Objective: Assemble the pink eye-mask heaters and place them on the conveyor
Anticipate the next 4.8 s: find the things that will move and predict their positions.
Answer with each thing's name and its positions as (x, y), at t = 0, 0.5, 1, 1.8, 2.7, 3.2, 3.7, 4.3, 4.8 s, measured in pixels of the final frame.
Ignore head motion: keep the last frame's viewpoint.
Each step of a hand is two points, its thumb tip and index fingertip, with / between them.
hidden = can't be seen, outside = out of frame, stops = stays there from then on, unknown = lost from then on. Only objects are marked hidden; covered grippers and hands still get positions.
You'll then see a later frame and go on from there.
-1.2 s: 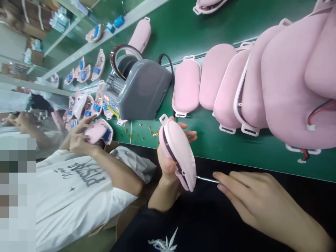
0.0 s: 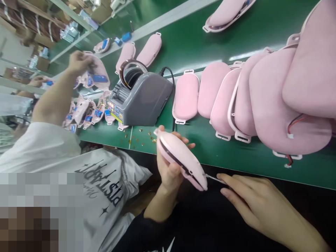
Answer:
pink eye-mask heater: (182, 160) (180, 156) (183, 158) (176, 154) (166, 157) (172, 159) (172, 159) (171, 159) (183, 157)
black and yellow screwdriver: (224, 183) (224, 176) (227, 179) (219, 179) (216, 181) (219, 187) (222, 190) (222, 189) (245, 187)
left hand: (175, 166)/(166, 129) (186, 162)/(157, 136) (194, 162)/(163, 139) (191, 160)/(157, 142) (183, 167)/(165, 138) (181, 170)/(171, 143) (184, 165)/(158, 142) (187, 167)/(150, 146) (203, 174)/(161, 138)
right hand: (229, 187)/(216, 180) (234, 180)/(224, 173) (237, 178)/(223, 169) (225, 178)/(214, 168) (223, 185)/(214, 176) (230, 194)/(214, 181) (229, 193)/(216, 186) (228, 192)/(215, 186) (258, 190)/(236, 181)

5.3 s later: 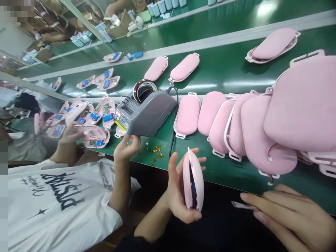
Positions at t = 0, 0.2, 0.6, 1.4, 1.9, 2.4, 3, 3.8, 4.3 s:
pink eye-mask heater: (193, 181) (196, 186) (205, 184) (208, 169) (216, 178) (228, 185) (213, 172) (214, 171) (212, 169)
black and yellow screwdriver: (254, 208) (240, 175) (263, 179) stops
left hand: (201, 223)/(176, 152) (193, 225)/(202, 161) (204, 213)/(224, 179) (198, 181)/(201, 162) (200, 195)/(199, 171) (214, 207)/(218, 196) (204, 183)/(207, 175) (202, 172)/(205, 168) (202, 173)/(207, 172)
right hand: (258, 204)/(238, 190) (248, 178)/(238, 171) (231, 195)/(224, 184) (215, 179)/(215, 171) (217, 188)/(216, 172) (221, 199)/(212, 193) (213, 180)/(211, 173) (211, 176)/(209, 169) (214, 172)/(208, 170)

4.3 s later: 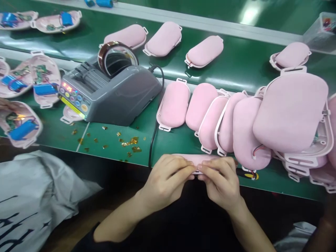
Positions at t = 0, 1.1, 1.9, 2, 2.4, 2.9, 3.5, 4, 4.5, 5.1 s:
pink eye-mask heater: (196, 164) (266, 9) (251, 65) stops
pink eye-mask heater: (205, 52) (205, 52) (183, 10) (141, 119) (160, 204) (168, 198) (177, 192) (174, 188) (171, 188) (171, 188)
left hand: (191, 170)/(196, 170) (152, 150)/(157, 150) (158, 154)/(158, 147) (167, 216)/(90, 176) (147, 206)/(160, 167) unknown
right hand: (203, 169)/(198, 168) (256, 31)/(268, 10) (181, 51)/outside (108, 141)/outside (183, 211)/(200, 164) (222, 177)/(222, 166) (188, 191)/(182, 160) (182, 165)/(183, 159) (175, 176)/(168, 170) (173, 172)/(166, 171)

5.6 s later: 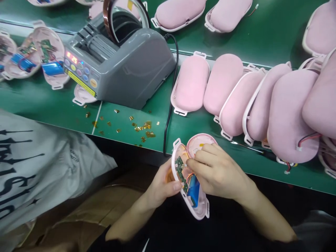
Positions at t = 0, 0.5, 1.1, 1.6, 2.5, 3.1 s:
left hand: (180, 185)/(191, 155) (181, 187)/(191, 156) (178, 182)/(189, 155) (179, 185)/(186, 148) (179, 184)/(187, 148) (189, 188)/(194, 153)
right hand: (190, 163)/(187, 167) (189, 163)/(192, 170) (195, 155)/(195, 153) (185, 165)/(188, 165) (188, 168)/(187, 163) (192, 166)/(190, 169)

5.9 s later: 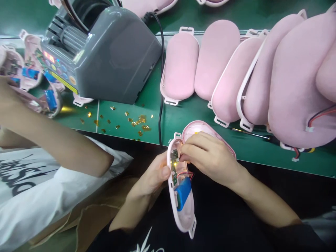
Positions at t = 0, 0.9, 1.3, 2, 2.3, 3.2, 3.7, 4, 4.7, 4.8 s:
pink eye-mask heater: (184, 179) (193, 172) (191, 174) (197, 173) (195, 172) (196, 173) (176, 192) (172, 222) (207, 153) (205, 151)
left hand: (172, 169)/(190, 156) (185, 195)/(190, 150) (184, 194)/(191, 155) (201, 197)/(195, 147) (196, 196)/(191, 150) (198, 190)/(188, 145) (182, 228)/(173, 162) (179, 251)/(158, 214) (190, 159)/(193, 152) (188, 156)/(191, 150)
right hand: (183, 148)/(179, 153) (215, 167)/(202, 160) (211, 172)/(199, 166) (202, 169)/(191, 161) (210, 169)/(197, 143) (205, 182)/(191, 151) (206, 179)/(198, 154) (221, 201)/(200, 173) (220, 166)/(223, 147) (220, 168)/(222, 145)

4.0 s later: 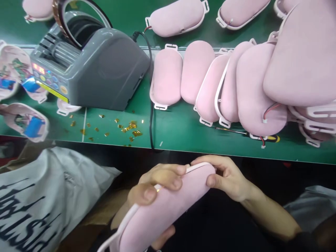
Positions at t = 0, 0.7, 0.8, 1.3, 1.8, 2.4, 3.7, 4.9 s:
pink eye-mask heater: (165, 206) (195, 148) (193, 147) (198, 146) (189, 145) (183, 151) (187, 162) (188, 149)
left hand: (173, 232)/(153, 194) (180, 155)/(182, 148) (178, 153)/(180, 146) (198, 153)/(197, 146) (178, 150)/(182, 140) (171, 175)/(178, 146) (168, 176)/(175, 173) (186, 160)/(181, 152)
right hand: (207, 185)/(190, 167) (207, 159)/(206, 141) (207, 161)/(206, 140) (205, 155)/(203, 141) (198, 150)/(196, 140) (205, 162)/(202, 143) (193, 173)/(196, 159) (197, 158)/(197, 148)

